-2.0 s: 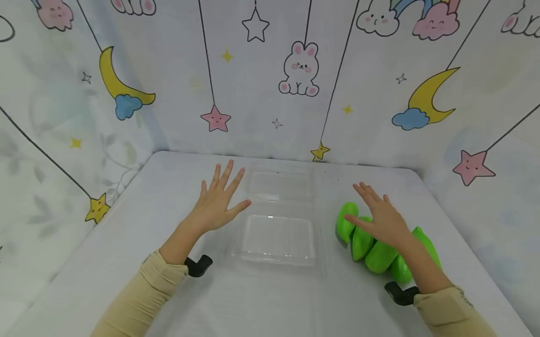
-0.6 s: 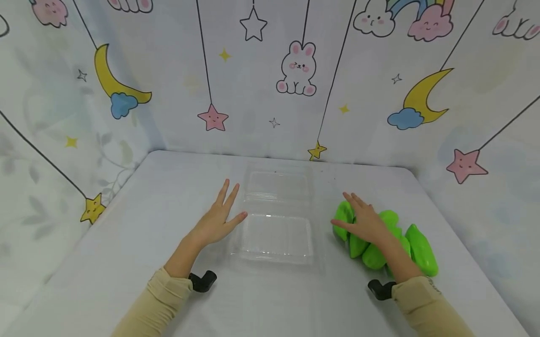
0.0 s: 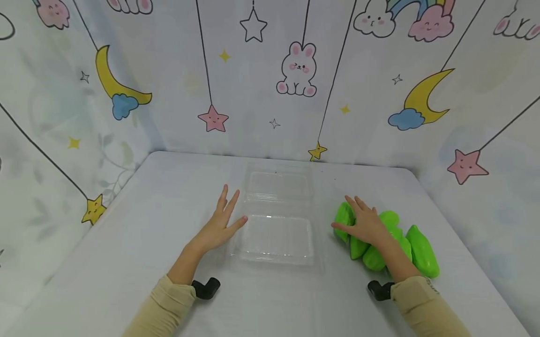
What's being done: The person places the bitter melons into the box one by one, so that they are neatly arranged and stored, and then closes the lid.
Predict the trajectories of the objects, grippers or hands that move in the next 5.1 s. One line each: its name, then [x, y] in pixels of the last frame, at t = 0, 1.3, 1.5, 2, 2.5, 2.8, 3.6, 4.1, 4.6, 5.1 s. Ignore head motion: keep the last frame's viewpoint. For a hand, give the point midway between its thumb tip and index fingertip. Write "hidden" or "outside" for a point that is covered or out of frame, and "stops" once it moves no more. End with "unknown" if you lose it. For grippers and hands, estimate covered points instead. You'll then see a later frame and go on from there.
green bitter melon: [343, 222] [343, 222] [343, 222] [343, 221] [343, 217] [345, 213] [329, 213] [321, 215] [314, 216] [302, 219]
left hand: [243, 204] [252, 216] [252, 215] unknown
right hand: [343, 211] [343, 215] [342, 215] [343, 214] [342, 211] [342, 208] [327, 208] [317, 210] [311, 212] [298, 214]

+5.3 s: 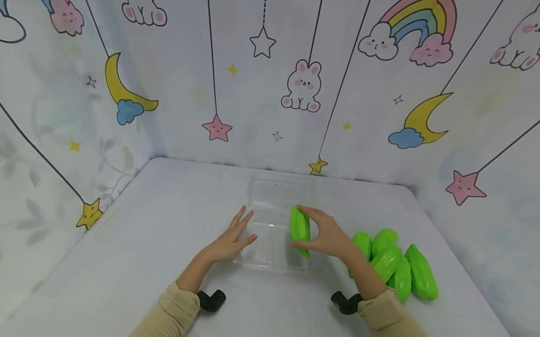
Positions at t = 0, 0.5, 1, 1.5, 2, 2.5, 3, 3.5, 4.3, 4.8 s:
green bitter melon: [300, 231] [293, 232] [284, 234] [277, 234] [270, 236] [265, 236] [260, 238] [256, 240] stops
right hand: [296, 226] [289, 227] [279, 229] [272, 228] [266, 230] [261, 231] [256, 234] [249, 235] stops

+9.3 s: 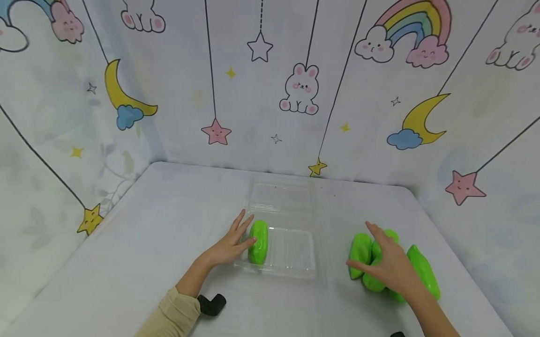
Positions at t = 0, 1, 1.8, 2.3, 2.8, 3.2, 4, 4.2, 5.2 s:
green bitter melon: [381, 271] [381, 271] [381, 271] [381, 270] [378, 271] [379, 272] [379, 268] [379, 268] [365, 255]
right hand: [361, 242] [377, 252] [381, 259] [386, 263] [382, 265] [382, 268] [385, 265] [384, 264] [368, 251]

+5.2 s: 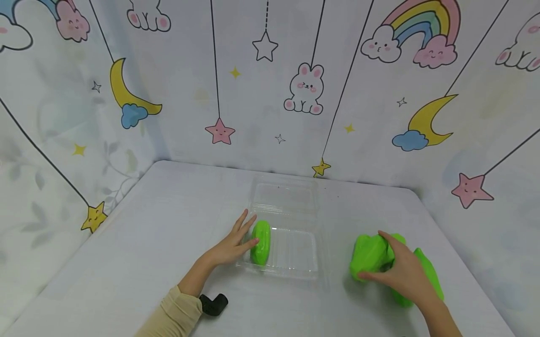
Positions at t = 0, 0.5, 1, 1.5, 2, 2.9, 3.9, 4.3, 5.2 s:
green bitter melon: [370, 257] [356, 249] [343, 245] [333, 242] [324, 240] [305, 239] [292, 239] [288, 240] [280, 244]
right hand: [373, 253] [360, 245] [347, 242] [336, 239] [327, 237] [308, 235] [294, 235] [289, 235] [281, 241]

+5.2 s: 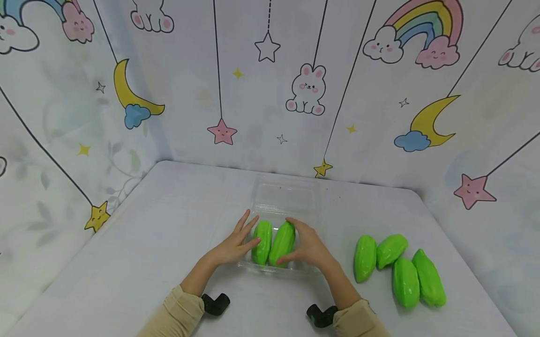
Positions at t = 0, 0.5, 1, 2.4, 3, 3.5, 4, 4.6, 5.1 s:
right hand: [282, 241] [278, 241] [276, 241] [277, 240] [286, 237] [300, 236] [312, 233] unknown

